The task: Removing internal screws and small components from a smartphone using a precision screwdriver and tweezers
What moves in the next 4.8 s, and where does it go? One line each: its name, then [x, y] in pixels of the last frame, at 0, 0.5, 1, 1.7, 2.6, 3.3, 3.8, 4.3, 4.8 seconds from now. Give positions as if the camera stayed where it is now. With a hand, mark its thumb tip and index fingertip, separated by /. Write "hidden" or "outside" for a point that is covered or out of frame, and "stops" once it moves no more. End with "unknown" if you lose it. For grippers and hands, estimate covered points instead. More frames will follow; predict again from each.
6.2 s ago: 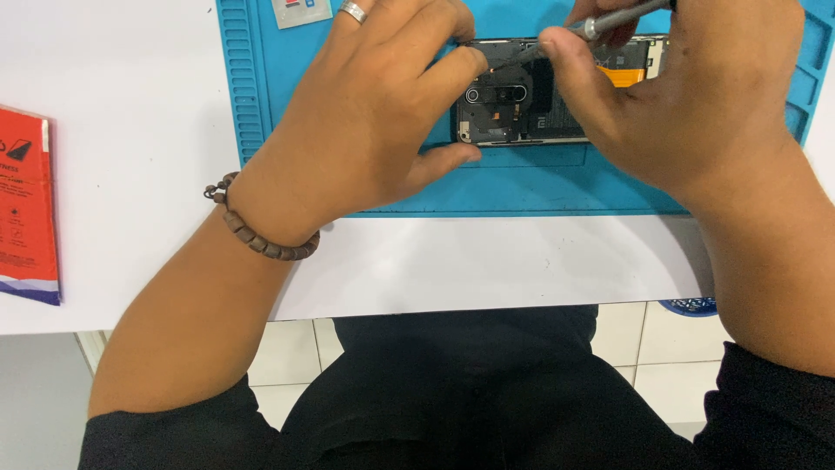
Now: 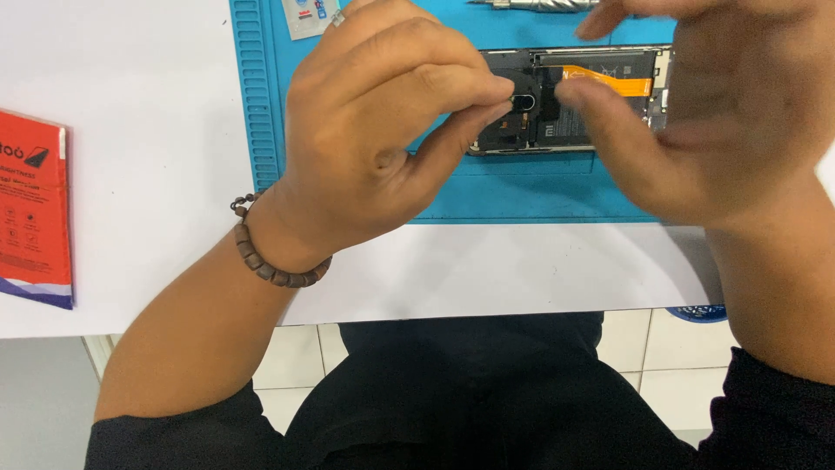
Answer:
tiny screw: [511, 99] [526, 122] [526, 125] [527, 127] [529, 124] [512, 99] hidden hidden hidden
left hand: [496, 90]/[496, 98] [516, 115]/[513, 117] [514, 117]/[513, 120] [518, 115]/[516, 123] [520, 119]/[514, 121] [505, 97]/[504, 92] [443, 7]/[445, 20] outside [464, 20]/[462, 4]
right hand: [561, 90]/[664, 29] [541, 104]/[609, 103] [537, 113]/[606, 106] [544, 100]/[595, 108] [542, 117]/[589, 107] [564, 110]/[666, 25] [600, 78]/outside [629, 19]/outside [647, 12]/outside

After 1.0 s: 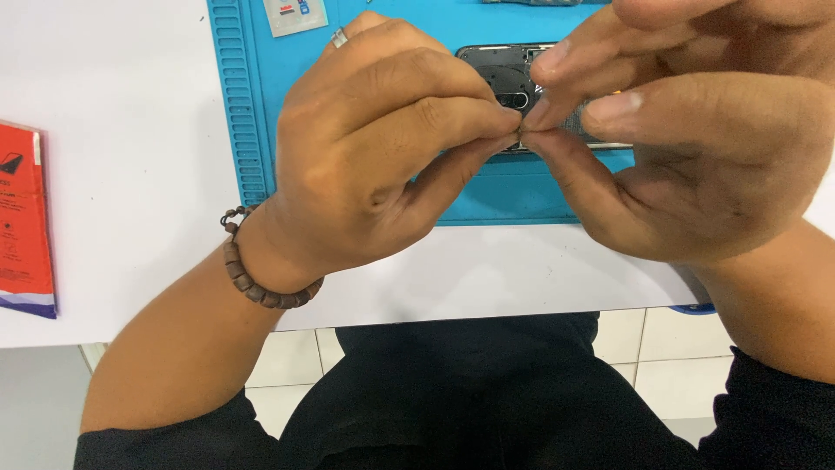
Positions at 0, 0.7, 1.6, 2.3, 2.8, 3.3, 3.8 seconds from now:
tiny screw: [521, 128] [521, 130] [523, 127] [505, 102] hidden hidden hidden
left hand: [507, 122]/[506, 124] [511, 120]/[510, 127] [514, 123]/[507, 125] [497, 100]/[497, 94] [431, 0]/[433, 13] outside [453, 14]/outside
right hand: [532, 112]/[605, 108] [539, 99]/[593, 109] [537, 117]/[587, 109] [560, 111]/[672, 22] [598, 75]/outside [630, 12]/outside [649, 5]/outside

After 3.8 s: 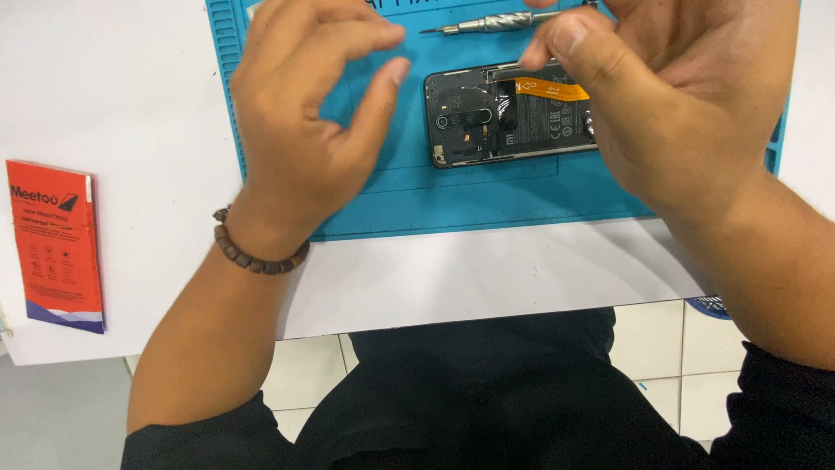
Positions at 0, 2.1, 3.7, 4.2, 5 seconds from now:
silver precision screwdriver: [504, 22] [504, 22] [504, 22] [546, 14] outside
opened smartphone with orange flex cable: [524, 112] [524, 112] [524, 112] [508, 107] [475, 125]
right hand: [554, 25]/outside [595, 0]/outside unknown

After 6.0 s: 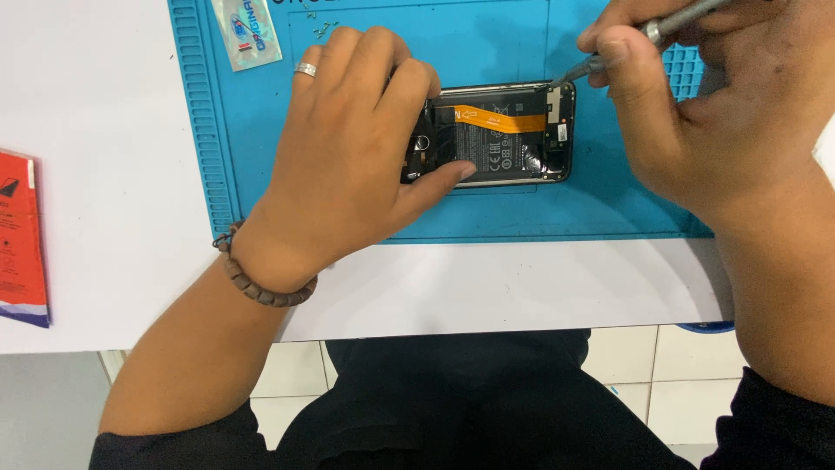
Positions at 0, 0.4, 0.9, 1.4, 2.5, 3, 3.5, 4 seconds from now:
silver precision screwdriver: [648, 31] [628, 45] [552, 90] [545, 92] [543, 93] [541, 95] [539, 89] [534, 84]
left hand: [475, 163]/[421, 100] [451, 140]/[439, 96] [450, 143]/[441, 104] [451, 143]/[438, 108] [447, 142]/[441, 117] [441, 127]/[455, 100] [446, 112]/[436, 122] [426, 96]/[435, 107]
right hand: [610, 27]/[617, 25] [611, 21]/outside [522, 76]/outside [514, 86]/outside [507, 92]/[527, 29] [505, 94]/[530, 52] [503, 95]/[529, 65] [500, 89]/[533, 98]

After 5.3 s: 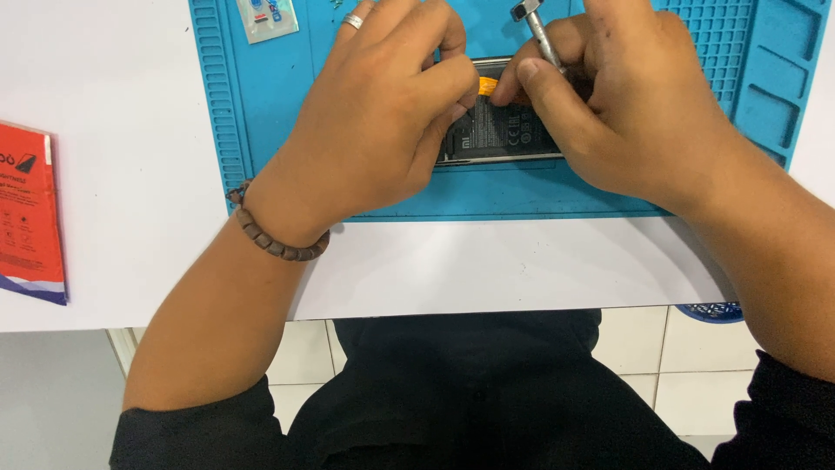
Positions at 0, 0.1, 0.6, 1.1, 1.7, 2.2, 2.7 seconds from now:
silver precision screwdriver: [551, 55] [549, 56] [547, 55] [548, 35] [577, 44] [559, 46] [548, 61]
black motherboard cover with camera lens: hidden hidden [418, 122] [412, 118] [428, 90] [419, 93] [408, 99]
left hand: [450, 86]/[446, 104] [446, 82]/[448, 101] [461, 119]/[432, 99] [436, 106]/[412, 101] [421, 101]/[407, 103] [419, 100]/[401, 106] [396, 97]/[384, 100]
right hand: [526, 65]/[526, 22] [525, 69]/outside [527, 67]/[516, 1] [533, 41]/[505, 21] outside/[540, 1] outside/[535, 14] outside/[516, 26]

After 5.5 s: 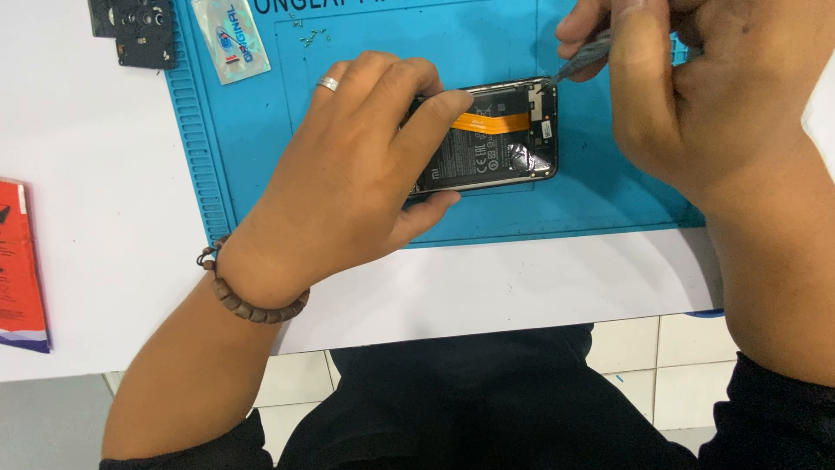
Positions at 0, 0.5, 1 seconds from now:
silver precision screwdriver: [608, 44] [579, 50] [573, 54]
opened smartphone with orange flex cable: [461, 138] [437, 145] [434, 148]
left hand: [453, 192]/[461, 98] [427, 194]/[448, 109] [425, 196]/[445, 114]
right hand: outside/[599, 37] outside/[560, 38] outside/[555, 40]

